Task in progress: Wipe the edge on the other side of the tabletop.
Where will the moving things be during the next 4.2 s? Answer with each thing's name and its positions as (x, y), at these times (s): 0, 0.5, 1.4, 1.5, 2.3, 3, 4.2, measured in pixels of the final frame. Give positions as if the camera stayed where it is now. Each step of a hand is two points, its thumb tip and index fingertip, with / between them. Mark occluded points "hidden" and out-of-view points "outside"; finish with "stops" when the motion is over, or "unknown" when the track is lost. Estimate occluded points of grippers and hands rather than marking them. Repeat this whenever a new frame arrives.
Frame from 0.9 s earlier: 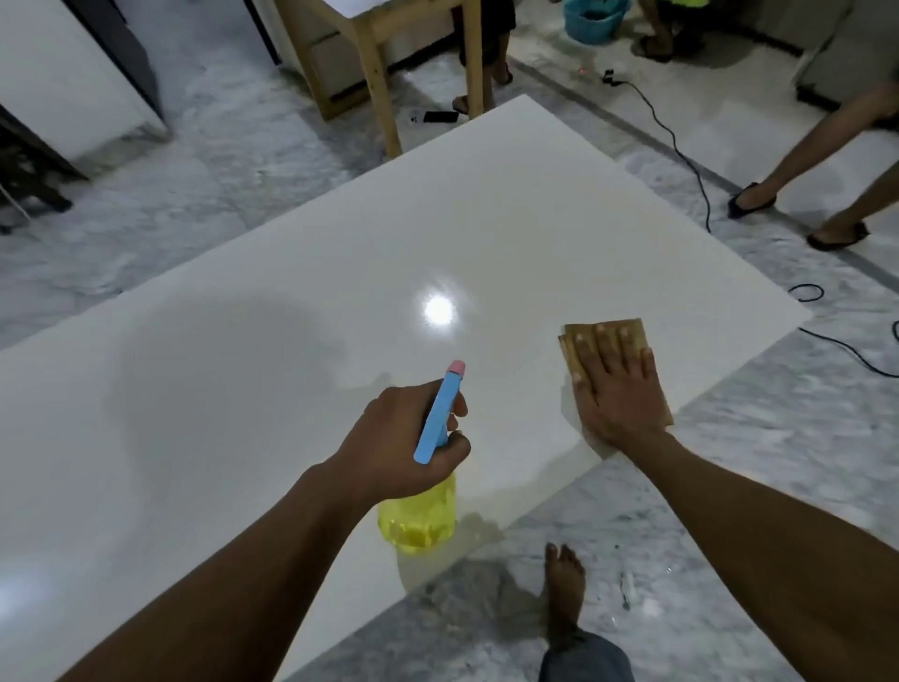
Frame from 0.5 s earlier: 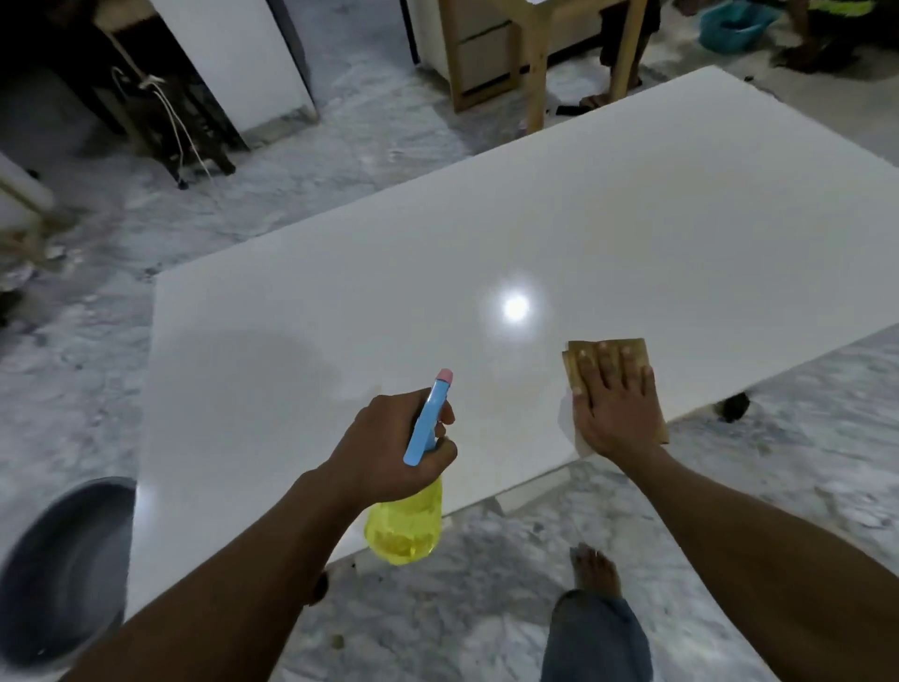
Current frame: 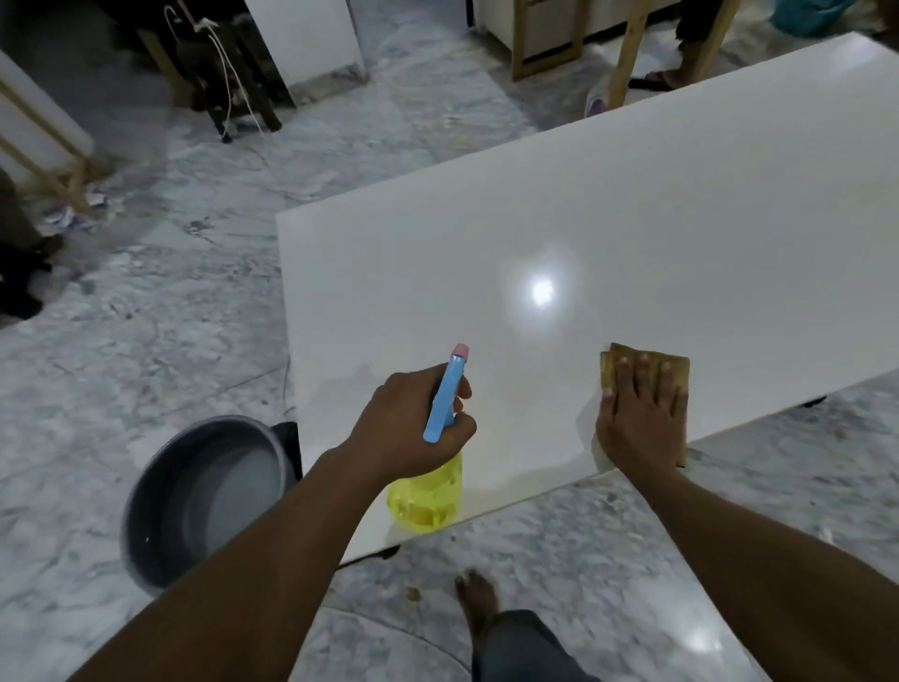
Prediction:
yellow spray bottle with blue trigger: (431, 467) (309, 491) (254, 560) (348, 554) outside outside (883, 322)
brown folded cloth: (645, 401) (494, 461) (386, 570) (508, 552) outside outside outside
left hand: (465, 420)/(465, 404) (346, 449)/(352, 433) (316, 538)/(333, 512) (425, 542)/(432, 517) outside outside outside
right hand: (612, 396)/(628, 365) (464, 457)/(488, 424) (430, 543)/(390, 533) (564, 547)/(515, 518) outside outside (885, 346)/outside

